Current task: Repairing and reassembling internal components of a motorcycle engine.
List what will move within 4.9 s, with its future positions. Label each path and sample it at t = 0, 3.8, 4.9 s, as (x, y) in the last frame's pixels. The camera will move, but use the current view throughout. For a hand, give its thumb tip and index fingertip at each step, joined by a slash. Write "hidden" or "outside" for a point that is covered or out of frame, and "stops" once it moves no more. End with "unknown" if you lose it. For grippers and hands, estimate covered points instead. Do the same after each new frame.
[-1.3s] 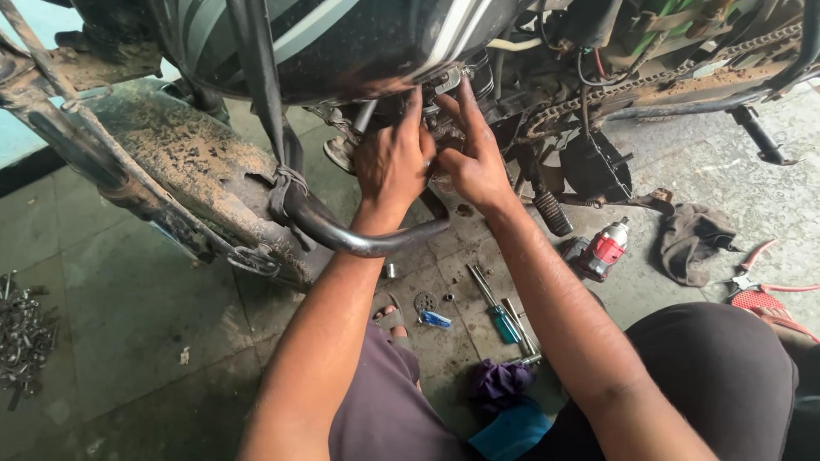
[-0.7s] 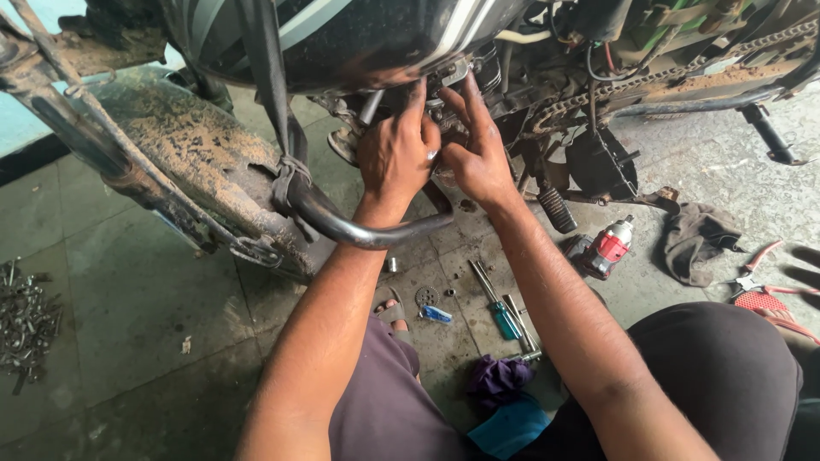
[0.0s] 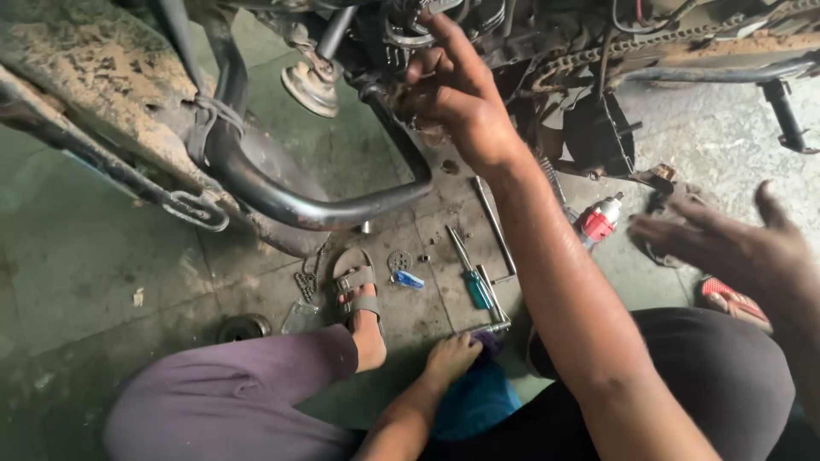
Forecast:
round metal flywheel with gear teeth: (243, 330) (243, 330) (276, 318)
left hand: (467, 356)/(478, 342) (71, 373)/(17, 398) (179, 41)/(134, 29)
right hand: (432, 90)/(430, 2) (307, 315)/(304, 308) (270, 336)/(277, 301)

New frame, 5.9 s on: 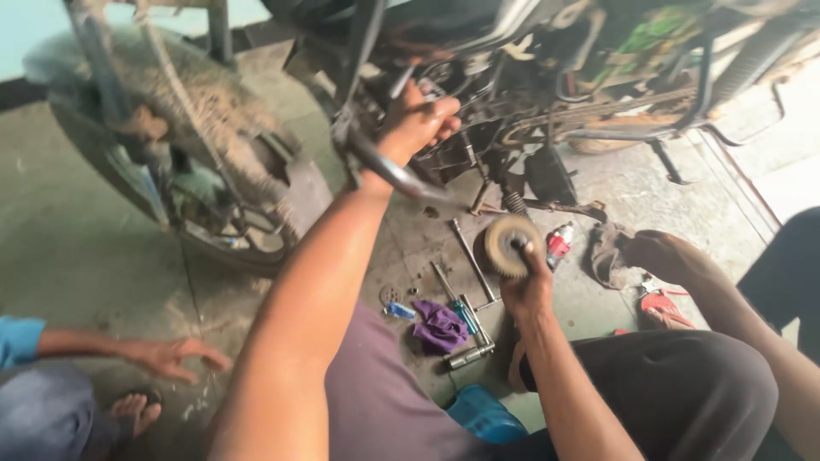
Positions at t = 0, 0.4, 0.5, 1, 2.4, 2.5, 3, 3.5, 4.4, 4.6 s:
round metal flywheel with gear teeth: (510, 246) (541, 156) (537, 142) (567, 85) (583, 68) (590, 74) (542, 165) (523, 149) (529, 128) (529, 127)
left hand: (456, 102)/(440, 87) (501, 130)/(491, 125) (501, 133)/(460, 101) (496, 130)/(462, 65) (501, 137)/(481, 114) (505, 137)/(465, 96) (476, 92)/(468, 71) (477, 98)/(466, 117) (477, 99)/(461, 131) (476, 102)/(459, 132)
right hand: (526, 248)/(517, 234) (530, 172)/(520, 165) (520, 160)/(510, 157) (529, 157)/(514, 131) (543, 155)/(500, 126) (549, 160)/(498, 130) (545, 210)/(503, 192) (518, 197)/(488, 182) (518, 176)/(486, 163) (518, 174)/(486, 163)

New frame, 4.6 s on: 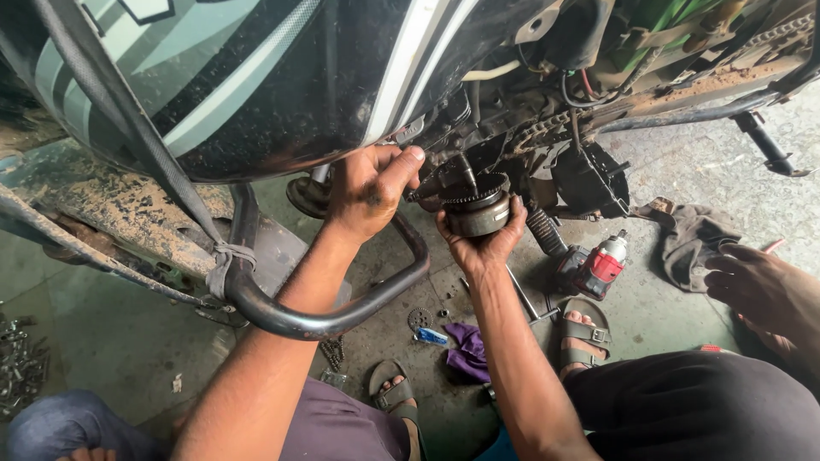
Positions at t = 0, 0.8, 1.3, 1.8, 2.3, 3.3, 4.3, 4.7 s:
round metal flywheel with gear teeth: (477, 206) (471, 199) (472, 190) (478, 186) (475, 185) (474, 184) (458, 180) (458, 180)
left hand: (417, 154)/(409, 190) (410, 156)/(413, 160) (406, 144)/(407, 149) (404, 134)/(401, 171) (400, 141)/(405, 145) (388, 128)/(391, 150) (370, 134)/(366, 150) (369, 150)/(369, 163)
right hand: (520, 197)/(480, 184) (516, 184)/(468, 184) (440, 210)/(516, 182) (445, 204)/(519, 172) (440, 202)/(514, 166) (451, 213)/(507, 189) (459, 291)/(459, 281) (420, 253)/(426, 201)

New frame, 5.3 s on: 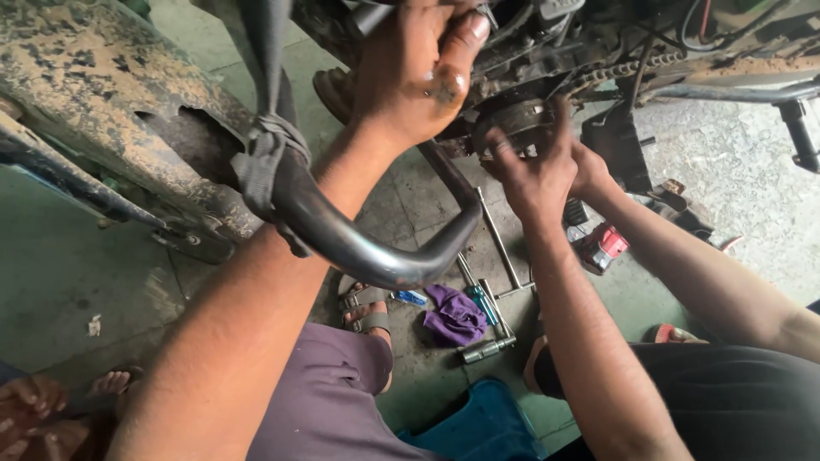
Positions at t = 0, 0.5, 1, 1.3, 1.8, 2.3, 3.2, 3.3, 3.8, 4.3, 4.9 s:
left hand: (481, 14)/(469, 20) (486, 19)/(474, 21) (488, 25)/(479, 23) (488, 28)/(476, 33) (494, 30)/(482, 34) (497, 32)/(485, 33) (499, 36)/(492, 20) (500, 34)/(494, 20) (503, 32)/(499, 23) (508, 43)/(495, 44) (519, 34)/(509, 54)
right hand: (502, 135)/(564, 100) (489, 133)/(561, 93) (495, 132)/(557, 99) (508, 169)/(558, 122) (475, 161)/(477, 122) (462, 204)/(472, 173) (460, 222)/(467, 189) (457, 225)/(465, 214) (456, 226)/(465, 221) (460, 204)/(466, 198) (460, 240)/(465, 228)

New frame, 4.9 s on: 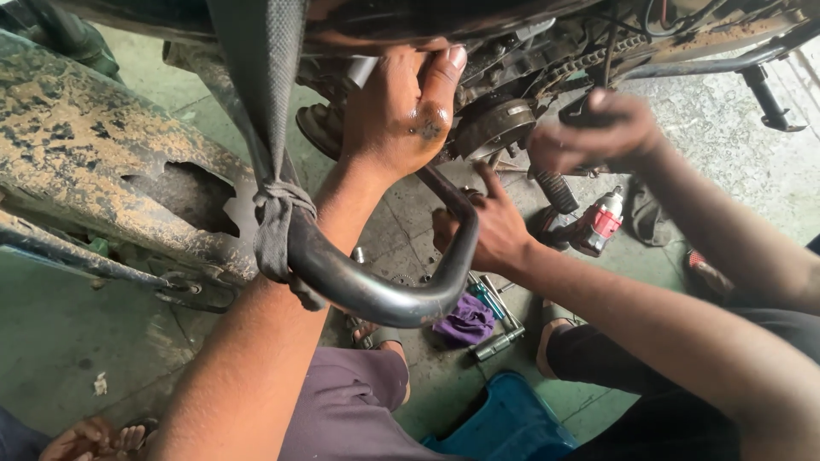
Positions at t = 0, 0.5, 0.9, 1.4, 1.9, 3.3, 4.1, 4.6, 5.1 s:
purple cloth: (465, 323) (465, 323) (465, 323) (465, 323) (465, 323) hidden hidden (456, 272) (563, 164)
small metal sprocket: hidden hidden hidden (415, 285) (415, 285) hidden hidden (434, 261) (598, 104)
left hand: (459, 49)/(455, 66) (453, 49)/(448, 43) (445, 23)/(434, 43) (443, 26)/(445, 12) (431, 28)/(424, 23) (420, 36)/(414, 70) (410, 43)/(414, 54) (450, 52)/outside (513, 76)/outside
right hand: (447, 242)/(450, 229) (469, 148)/(477, 146) (495, 148)/(494, 144) (422, 96)/(448, 17) (484, 227)/(482, 223) (375, 288)/(375, 274) (379, 300)/(379, 273) (442, 254)/(442, 244) (546, 98)/(544, 100)

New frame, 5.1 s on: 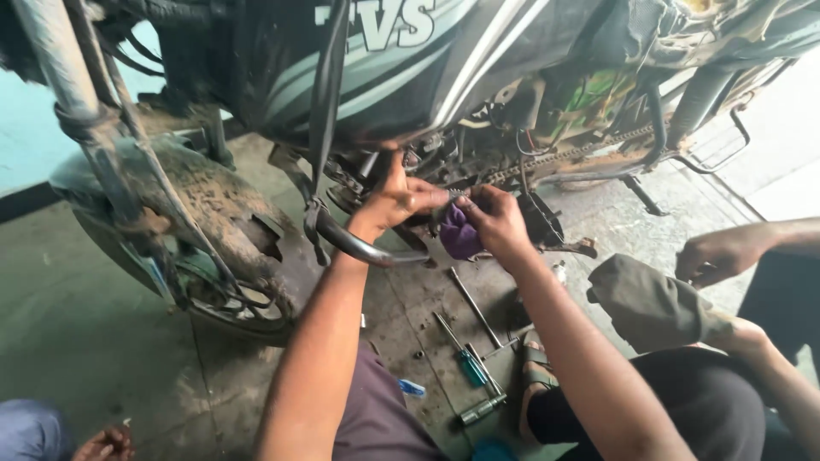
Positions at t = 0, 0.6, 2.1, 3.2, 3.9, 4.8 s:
purple cloth: (459, 232) (448, 175) (466, 180) (472, 188) (451, 227) (452, 218)
small metal sprocket: (456, 197) hidden (452, 180) (451, 194) (463, 191) hidden
left hand: (439, 192)/(405, 140) (424, 197)/(413, 150) (435, 170)/(420, 143) (448, 174)/(409, 140) (442, 172)/(412, 141) (427, 164)/(409, 145)
right hand: (458, 202)/(461, 204) (445, 201)/(451, 171) (461, 170)/(455, 170) (469, 188)/(459, 181) (466, 195)/(467, 205) (548, 222)/(520, 221)

